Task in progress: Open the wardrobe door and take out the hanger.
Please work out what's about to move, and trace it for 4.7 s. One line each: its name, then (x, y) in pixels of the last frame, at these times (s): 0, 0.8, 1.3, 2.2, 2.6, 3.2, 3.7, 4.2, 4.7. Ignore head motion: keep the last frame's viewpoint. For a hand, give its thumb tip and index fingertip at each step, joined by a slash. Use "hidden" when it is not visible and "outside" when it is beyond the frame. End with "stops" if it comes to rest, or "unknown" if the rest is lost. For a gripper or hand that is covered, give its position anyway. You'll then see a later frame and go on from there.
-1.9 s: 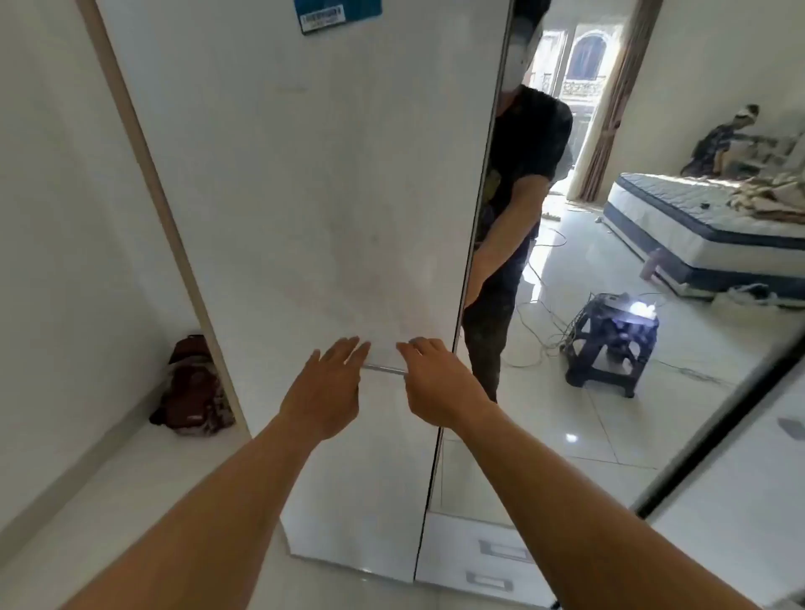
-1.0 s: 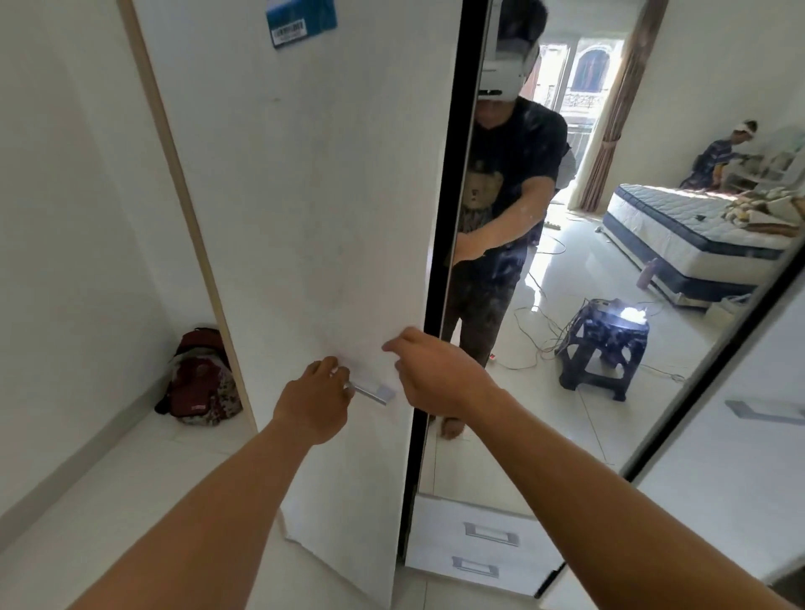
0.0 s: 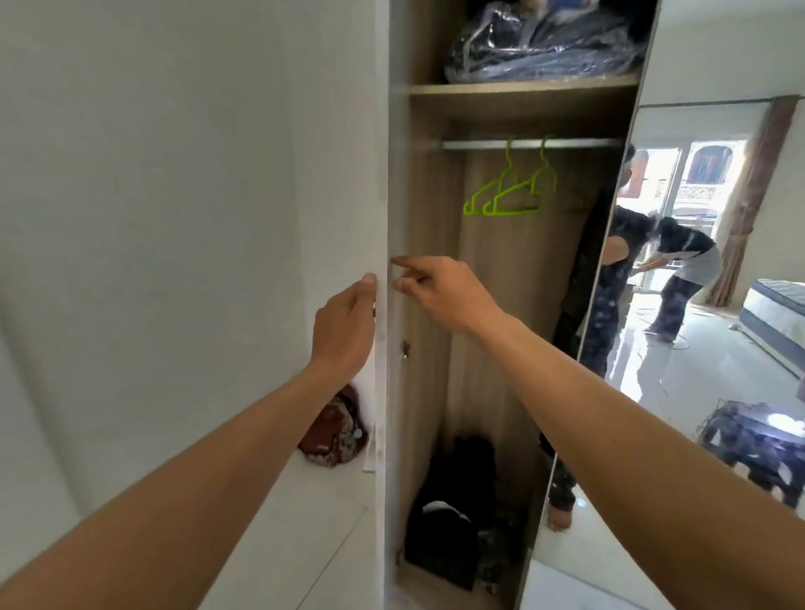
white wardrobe door: (392, 302) (325, 262) (314, 265) (373, 166) stops
mirrored wardrobe door: (704, 302) (704, 302) (704, 302) (704, 302) (740, 270) (745, 261) (746, 298) outside outside
left hand: (368, 273)/(384, 300) (238, 253)/(235, 238) (252, 267)/(236, 213) (483, 278)/(483, 242) (572, 271)/(574, 247) (600, 261)/(602, 271) (643, 288)/(636, 303) outside outside
right hand: (396, 279)/(392, 262) (307, 263)/(305, 209) (325, 267)/(300, 215) (545, 268)/(535, 229) (620, 245)/(615, 200) (617, 235)/(609, 202) (678, 236)/(656, 203) outside outside

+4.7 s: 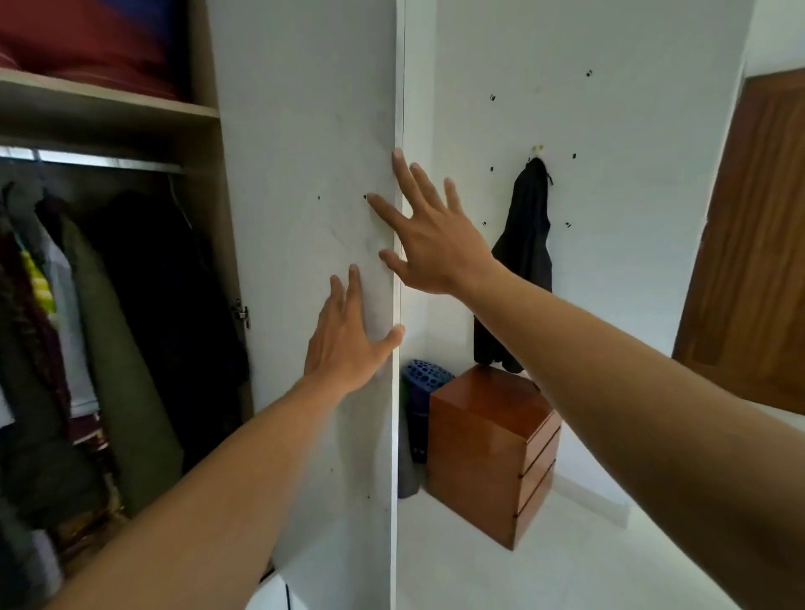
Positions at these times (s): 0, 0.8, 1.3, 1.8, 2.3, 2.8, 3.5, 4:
mirrored wardrobe door: (321, 302) (332, 298) (322, 244) stops
left hand: (406, 323)/(353, 266) (380, 304)/(368, 265) (180, 305)/(167, 270) outside outside outside outside outside
right hand: (379, 250)/(374, 191) (405, 241)/(400, 212) (232, 264)/(222, 230) outside outside outside outside outside

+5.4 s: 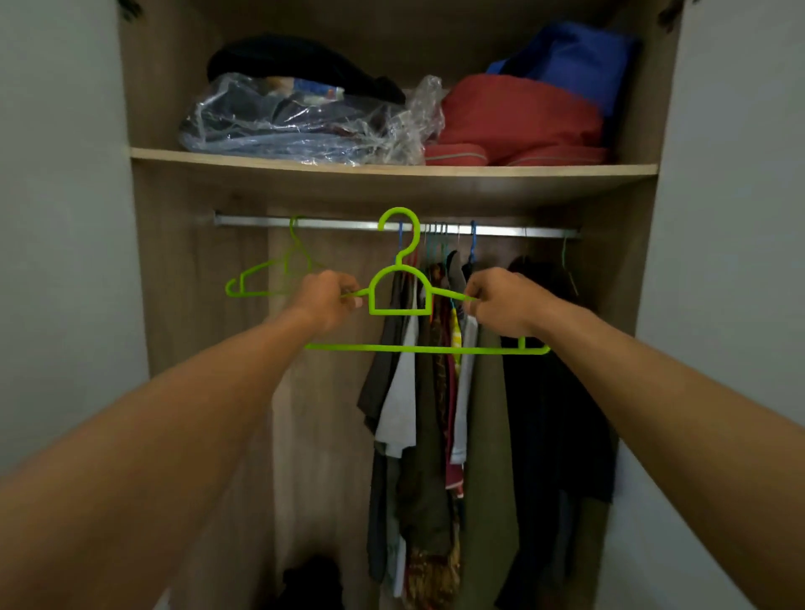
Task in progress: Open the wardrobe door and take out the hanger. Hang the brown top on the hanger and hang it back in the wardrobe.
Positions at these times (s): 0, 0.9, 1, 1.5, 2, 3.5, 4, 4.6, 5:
right hand: (466, 301)/(468, 309) (115, 535)/(117, 549) outside unknown

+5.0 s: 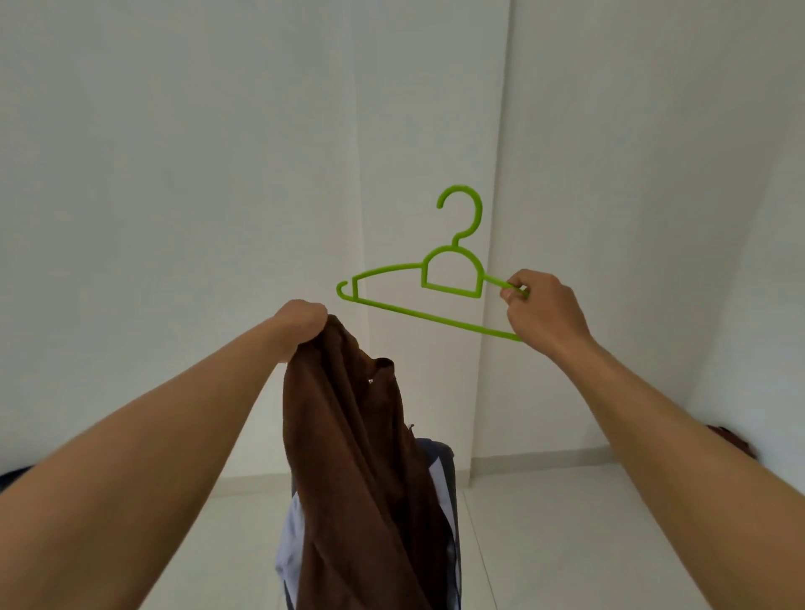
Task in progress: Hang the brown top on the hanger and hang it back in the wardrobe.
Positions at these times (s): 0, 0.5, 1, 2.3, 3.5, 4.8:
green plastic hanger: (452, 282) (489, 284) (546, 254) (564, 204) (542, 183) (334, 260)
brown long-sleeved top: (358, 484) (346, 560) outside hidden hidden hidden
left hand: (311, 321)/(321, 327) (358, 321)/(328, 326) (311, 256)/(309, 267) (231, 199)/(255, 232) (156, 162)/(185, 195) (335, 110)/(318, 186)
right hand: (509, 288)/(502, 295) (565, 292)/(556, 303) (649, 264)/(644, 282) (709, 203)/(701, 233) (673, 198)/(673, 229) (434, 244)/(420, 264)

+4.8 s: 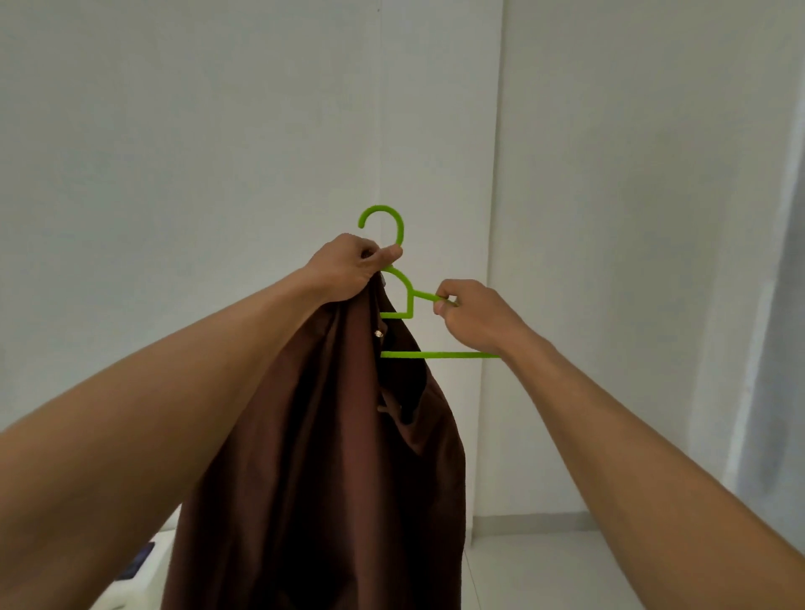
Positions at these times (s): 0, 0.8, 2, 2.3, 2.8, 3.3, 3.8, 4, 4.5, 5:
green plastic hanger: (392, 306) (352, 284) (370, 295) (364, 290) (375, 302) (411, 298) (420, 292) (416, 295) (399, 296) (399, 289)
brown long-sleeved top: (333, 465) (322, 438) (374, 446) (370, 440) (367, 443) (416, 443) (403, 438) (393, 438) stops
left hand: (399, 243)/(386, 271) (343, 226)/(337, 248) (354, 252)/(359, 253) (352, 237)/(352, 249) (374, 241)/(369, 259) (329, 315)/(333, 301) (341, 291)/(360, 297) (359, 280)/(380, 290) (363, 296)/(360, 295) (403, 316)/(348, 281)
right hand: (440, 299)/(433, 308) (442, 343)/(442, 351) (439, 308)/(452, 316) (457, 316)/(458, 322) (420, 303)/(432, 322) (477, 301)/(484, 318) (474, 298)/(469, 309) (469, 301)/(463, 311) stops

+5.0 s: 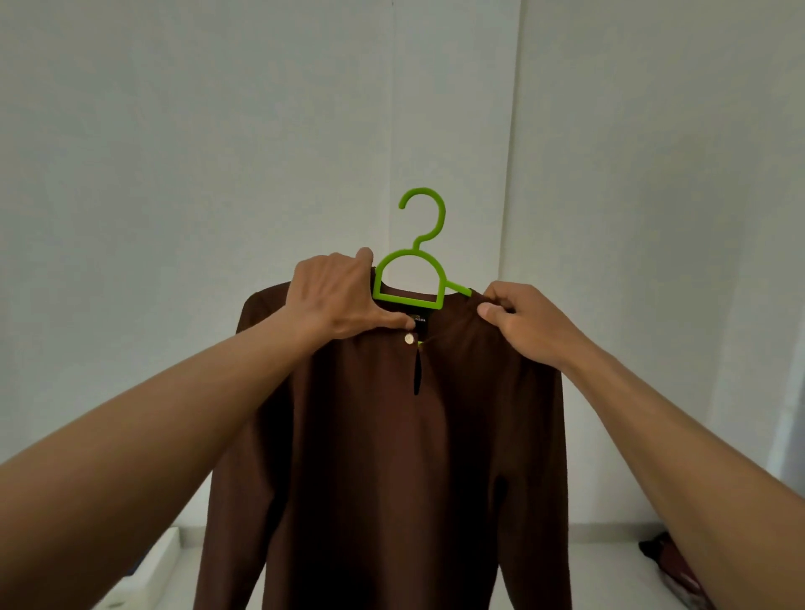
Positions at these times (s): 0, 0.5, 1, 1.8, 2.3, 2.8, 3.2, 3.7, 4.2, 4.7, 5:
green plastic hanger: (410, 291) (419, 294) (442, 303) (742, 349) outside outside outside outside outside outside outside
brown long-sleeved top: (396, 453) (418, 467) (427, 474) (648, 609) outside outside outside outside outside outside outside
left hand: (415, 319)/(356, 280) (342, 307)/(350, 302) (369, 299)/(380, 304) (623, 330)/(623, 342) outside outside outside outside outside outside outside
right hand: (481, 303)/(483, 319) (487, 305)/(489, 313) (519, 334)/(519, 352) outside unknown

